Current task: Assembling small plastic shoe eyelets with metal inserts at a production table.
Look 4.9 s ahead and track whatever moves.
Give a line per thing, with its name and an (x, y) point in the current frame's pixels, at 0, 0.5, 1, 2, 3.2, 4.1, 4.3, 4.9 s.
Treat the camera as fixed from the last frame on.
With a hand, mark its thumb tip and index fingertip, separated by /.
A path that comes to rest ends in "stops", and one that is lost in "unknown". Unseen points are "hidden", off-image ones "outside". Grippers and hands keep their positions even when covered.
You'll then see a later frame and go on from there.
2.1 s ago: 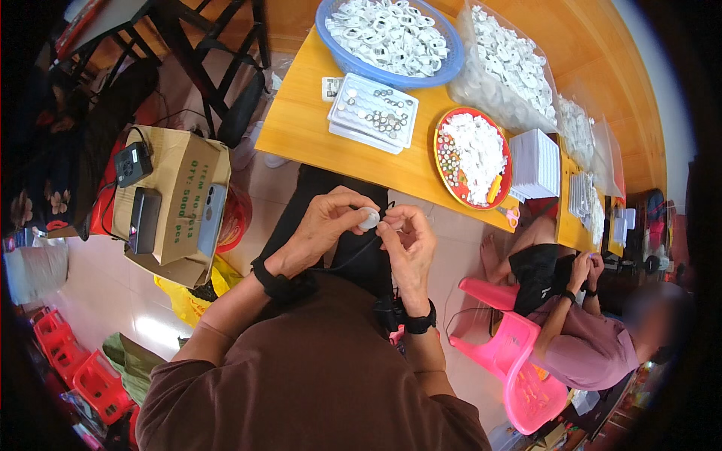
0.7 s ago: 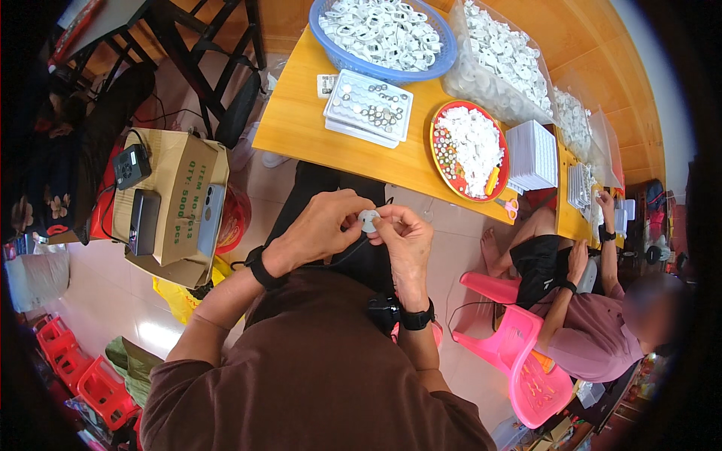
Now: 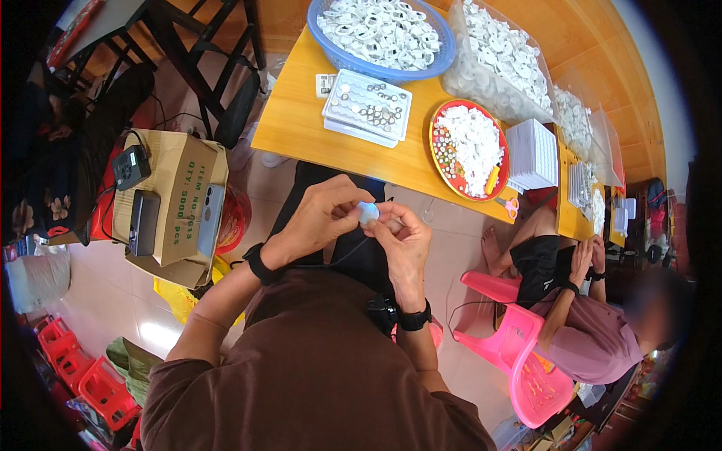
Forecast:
round white plastic eyelet housing: hidden hidden hidden hidden hidden (331, 19) (319, 20) (321, 183)
left hand: (360, 216)/(368, 204) (352, 213)/(359, 206) (351, 210)/(358, 192) (335, 222)/(351, 220) (348, 40)/(345, 30) (329, 23)/(331, 15) (321, 23)/(323, 17) (326, 183)/(329, 174)
right hand: (371, 220)/(375, 207) (362, 221)/(366, 210) (362, 214)/(366, 204) (489, 160)/(489, 155) (347, 252)/(339, 251) (465, 179)/(464, 172) (463, 165)/(459, 154) (464, 162)/(461, 157)

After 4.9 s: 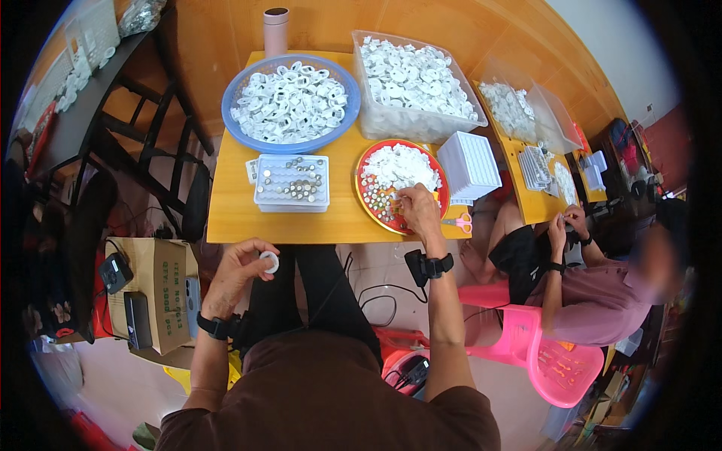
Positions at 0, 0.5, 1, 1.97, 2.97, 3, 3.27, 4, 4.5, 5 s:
round white plastic eyelet housing: (269, 263) (283, 279) (283, 275) (295, 268) (304, 275) (304, 274) (306, 274) (308, 278) (307, 274) (302, 270)
left hand: (272, 262)/(274, 253) (287, 277)/(288, 271) (283, 274)/(287, 263) (288, 266)/(296, 255) (294, 272)/(303, 262) (294, 271)/(303, 262) (298, 270)/(306, 261) (302, 275)/(309, 266) (296, 270)/(305, 262) (291, 266)/(300, 259)
right hand: (403, 198)/(399, 194) (387, 193)/(386, 189) (383, 193)/(382, 191) (383, 191)/(385, 187) (318, 274)/(314, 270) (318, 275)/(313, 271) (317, 278)/(312, 275) (317, 280)/(315, 276) (378, 185)/(378, 183) (372, 176)/(367, 170)

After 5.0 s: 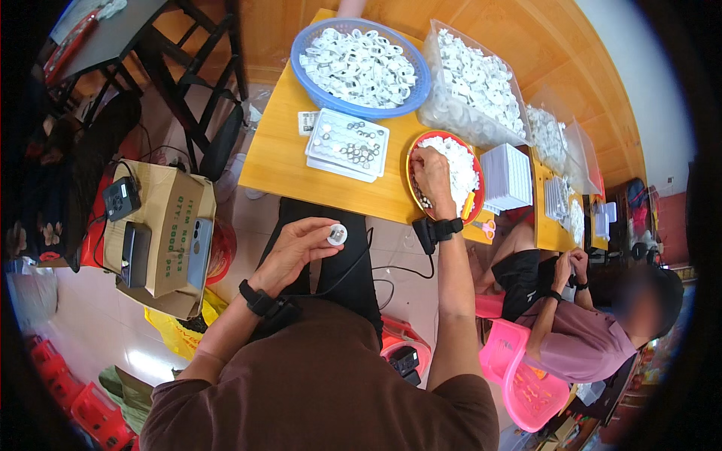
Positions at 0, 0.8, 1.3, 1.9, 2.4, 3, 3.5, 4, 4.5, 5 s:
round white plastic eyelet housing: (337, 235) (337, 238) (335, 238) (341, 237) (340, 238) (340, 245) (345, 251) (352, 252) (343, 245) (340, 242)
left hand: (328, 228)/(337, 223) (328, 232)/(337, 226) (327, 233)/(336, 226) (333, 231)/(343, 226) (334, 234)/(342, 226) (335, 236)/(342, 232) (343, 244)/(348, 241) (349, 246)/(355, 242) (337, 240)/(345, 235) (333, 235)/(340, 231)
right hand: (418, 161)/(416, 154) (419, 162)/(417, 156) (416, 161)/(416, 156) (363, 232)/(367, 227) (348, 242)/(348, 238) (349, 244)/(347, 237) (351, 249)/(351, 245) (355, 247)/(360, 243) (433, 188)/(433, 186) (427, 174)/(429, 165)

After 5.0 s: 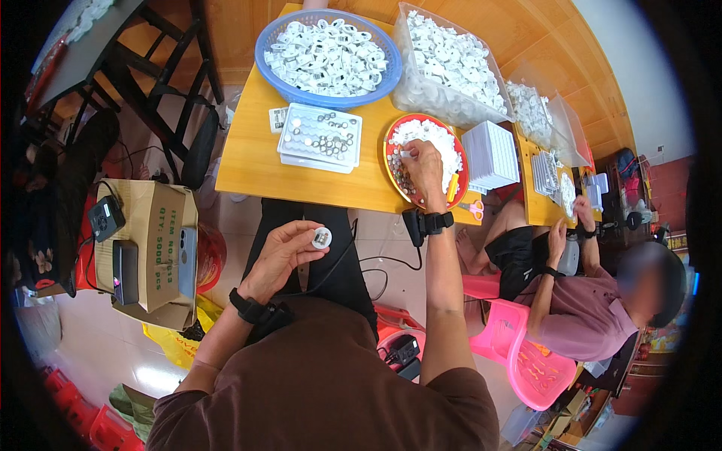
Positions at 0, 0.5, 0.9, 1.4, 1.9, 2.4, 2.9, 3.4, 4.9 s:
round white plastic eyelet housing: (322, 238) (320, 238) (322, 241) (322, 240) (323, 245) (323, 246) (325, 248) (322, 258) (328, 247)
small white plastic cap: hidden hidden hidden (361, 244) (355, 258) (357, 259) (358, 258) hidden hidden
left hand: (313, 232)/(321, 227) (311, 231)/(321, 227) (313, 234)/(323, 229) (312, 232)/(322, 227) (314, 237)/(325, 231) (316, 237)/(328, 232) (318, 240)/(328, 235) (322, 247)/(330, 238) (323, 244)/(329, 236)
right hand: (406, 159)/(408, 150) (427, 164)/(430, 159) (435, 177)/(436, 173) (341, 242)/(341, 232) (331, 247)/(329, 240) (336, 245)/(335, 243) (337, 248)/(334, 247) (329, 251)/(326, 246) (336, 241)/(334, 238)

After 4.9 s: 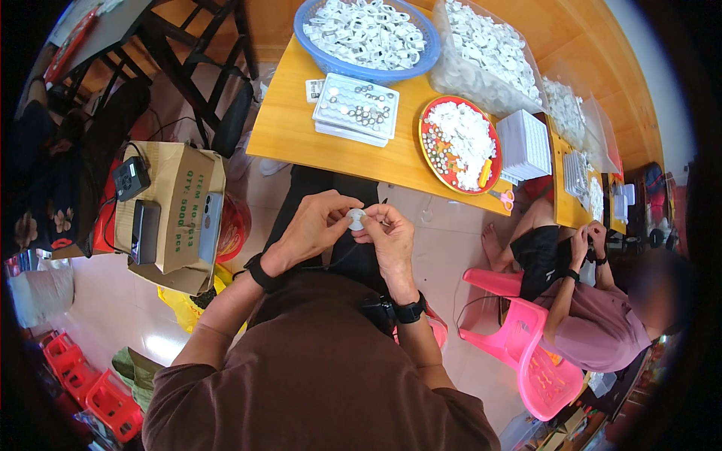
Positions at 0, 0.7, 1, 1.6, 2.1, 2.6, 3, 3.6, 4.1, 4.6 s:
round white plastic eyelet housing: (355, 219) (355, 230) (355, 224) (353, 222) (359, 210) (348, 206) (370, 195) hidden hidden hidden
left hand: (351, 215)/(358, 208) (344, 234)/(348, 224) (345, 230)/(350, 217) (342, 225)/(349, 214) (349, 212)/(357, 202) (345, 206)/(351, 196) (357, 204)/(362, 183) (339, 218)/(350, 205) (289, 152)/(301, 140) (304, 32)/(306, 28)
right hand: (364, 214)/(363, 211) (360, 222)/(358, 220) (361, 218)/(359, 215) (360, 219)/(357, 211) (364, 213)/(365, 206) (356, 207)/(358, 200) (387, 194)/(385, 188) (536, 95)/(536, 94) (511, 167)/(512, 163) (381, 224)/(379, 219)

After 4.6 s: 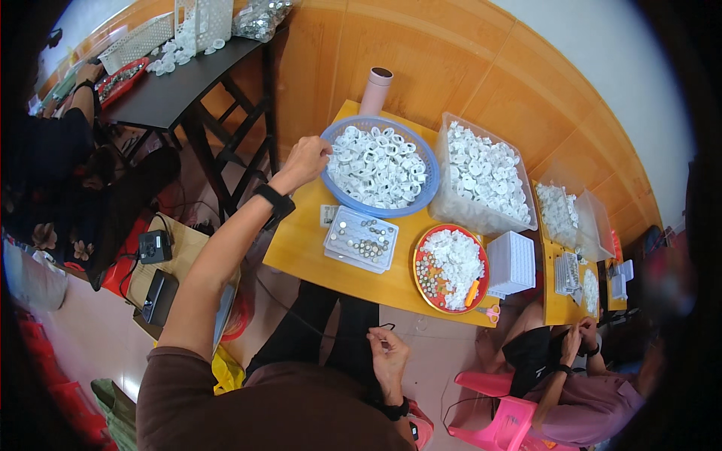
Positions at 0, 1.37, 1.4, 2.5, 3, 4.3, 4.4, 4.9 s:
round white plastic eyelet housing: hidden (334, 138) (330, 142) (361, 326) (352, 321) (343, 322) stops
left hand: (324, 158)/(327, 153) (333, 125)/(343, 132) (330, 129)/(343, 137) (359, 316)/(368, 314) (346, 322)/(356, 311) (338, 320)/(348, 312) stops
right hand: (374, 336)/(373, 331) (374, 344)/(373, 338) (375, 344)/(373, 338) (368, 324)/(371, 319) (368, 319)/(369, 316) (432, 294)/(428, 290) stops

